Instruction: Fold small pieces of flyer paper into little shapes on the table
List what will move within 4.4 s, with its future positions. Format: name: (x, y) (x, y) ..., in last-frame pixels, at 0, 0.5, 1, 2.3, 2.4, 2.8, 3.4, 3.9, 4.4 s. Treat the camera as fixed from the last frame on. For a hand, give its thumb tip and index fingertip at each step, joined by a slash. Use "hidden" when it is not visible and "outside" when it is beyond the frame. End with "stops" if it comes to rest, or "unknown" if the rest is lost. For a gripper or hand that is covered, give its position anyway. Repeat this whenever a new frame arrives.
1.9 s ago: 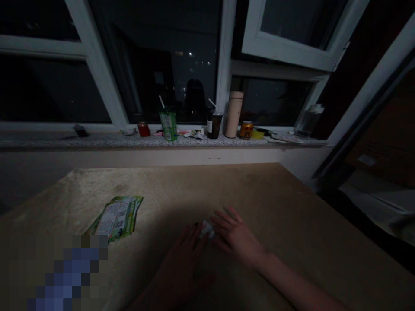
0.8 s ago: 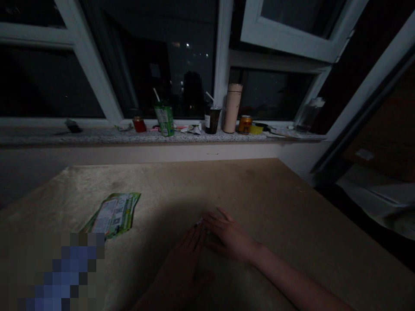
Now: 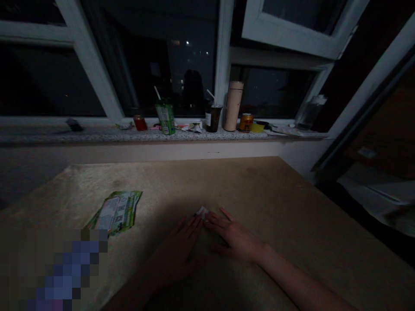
small folded green and white paper: (202, 214) (202, 214) (204, 225) stops
left hand: (203, 257)/(207, 222) (205, 249)/(208, 222) (200, 236)/(206, 238) (201, 233)/(204, 228) (201, 234)/(201, 228) (198, 226)/(195, 227) (196, 223)/(194, 226) stops
right hand: (211, 252)/(202, 223) (211, 250)/(201, 228) (210, 241)/(204, 236) (207, 231)/(212, 227) (207, 227)/(211, 227) (207, 224)/(211, 226) (208, 219)/(208, 219) (206, 217)/(208, 216) (207, 220)/(206, 220)

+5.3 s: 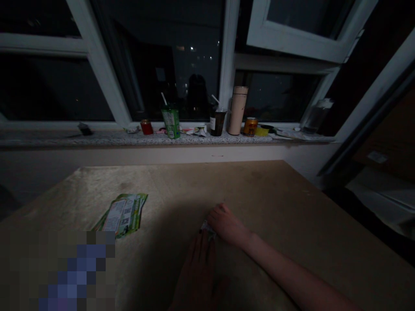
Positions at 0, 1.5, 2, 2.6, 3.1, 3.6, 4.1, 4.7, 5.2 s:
left hand: (226, 277)/(215, 241) (222, 271)/(211, 232) (223, 270)/(212, 231) (222, 274)/(213, 232) (218, 272)/(208, 236) (220, 285)/(208, 243) (216, 274)/(205, 236) (214, 275)/(206, 236) (216, 274)/(210, 230)
right hand: (211, 223)/(211, 225) (218, 237)/(207, 229) (220, 241)/(208, 230) (217, 241)/(208, 230) (217, 238)/(208, 229) (217, 239)/(208, 231) (217, 240)/(208, 230) (218, 239)/(207, 228) (217, 243)/(207, 227)

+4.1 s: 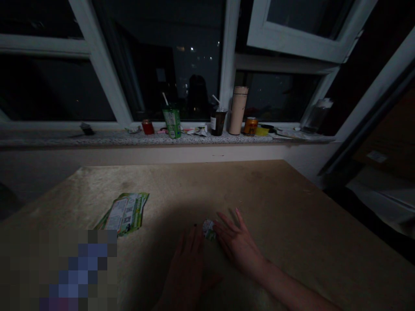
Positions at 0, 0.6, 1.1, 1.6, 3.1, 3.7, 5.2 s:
small folded green and white paper: (209, 229) (209, 229) (210, 229) (209, 226) (210, 226) (211, 225) (211, 219)
left hand: (217, 272)/(206, 234) (215, 273)/(207, 234) (217, 272)/(211, 228) (220, 270)/(214, 230) (213, 258)/(214, 229) (215, 256)/(215, 227) (212, 248)/(209, 225)
right hand: (217, 238)/(208, 228) (219, 237)/(208, 227) (218, 242)/(208, 225) (216, 238)/(207, 225) (220, 238)/(211, 221) (221, 236)/(214, 223) (222, 245)/(209, 224)

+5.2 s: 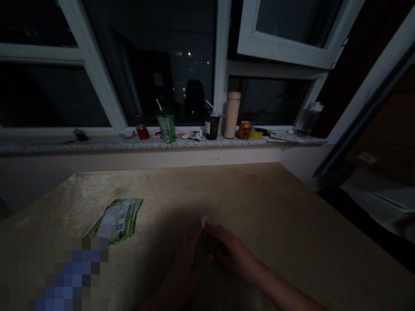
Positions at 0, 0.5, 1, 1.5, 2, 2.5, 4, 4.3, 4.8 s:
small folded green and white paper: (205, 225) (199, 228) (198, 231) (203, 231) stops
left hand: (206, 254)/(203, 231) (194, 235)/(198, 235) (192, 238)/(192, 237) (198, 245)/(207, 234) (199, 245)/(207, 237) (200, 245)/(207, 241) (199, 236)/(199, 235) (198, 235)/(198, 234) (198, 232)/(197, 234)
right hand: (216, 251)/(203, 230) (212, 257)/(199, 236) (210, 258)/(198, 242) (211, 252)/(200, 238) (212, 246)/(201, 242) (212, 244)/(205, 245) (210, 239)/(210, 239) (213, 236)/(213, 237) (206, 232)/(208, 233)

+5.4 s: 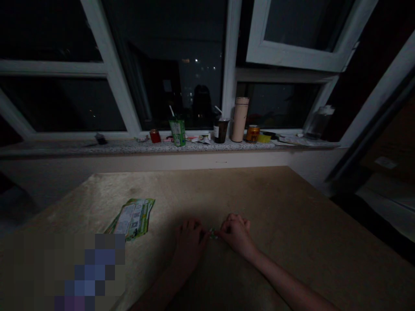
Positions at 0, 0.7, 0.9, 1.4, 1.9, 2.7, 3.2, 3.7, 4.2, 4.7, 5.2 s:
left hand: (207, 232)/(205, 234) (206, 231)/(203, 232) (204, 230)/(203, 232) (203, 234)/(204, 231) (229, 284)/(220, 245) (232, 282)/(216, 241) (233, 280)/(217, 242) (233, 282)/(217, 240) (228, 288)/(220, 240) (229, 287)/(222, 240) (229, 285)/(223, 241)
right hand: (215, 228)/(222, 235) (215, 227)/(221, 235) (215, 228)/(222, 235) (215, 229)/(221, 235) (215, 229)/(221, 235) (217, 229)/(222, 236) (222, 241)/(214, 234) (226, 248)/(214, 236) stops

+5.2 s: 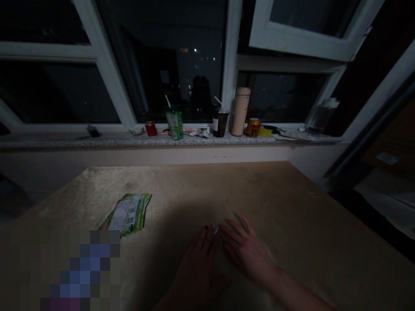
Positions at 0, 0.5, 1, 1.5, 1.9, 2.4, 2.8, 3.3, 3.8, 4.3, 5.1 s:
left hand: (227, 281)/(221, 237) (224, 278)/(217, 235) (222, 274)/(217, 235) (223, 278)/(217, 236) (222, 271)/(215, 237) (219, 280)/(215, 237) (220, 279)/(207, 238) (221, 287)/(205, 241) (210, 238)/(211, 224) (212, 236)/(215, 229) (214, 236)/(217, 228)
right hand: (224, 245)/(214, 234) (223, 241)/(213, 236) (222, 246)/(211, 235) (217, 247)/(210, 242) (218, 245)/(210, 239) (217, 249)/(207, 236) (216, 247)/(207, 236) (218, 247)/(207, 237) (219, 245)/(207, 234) (223, 235)/(217, 230) (211, 235)/(210, 230)

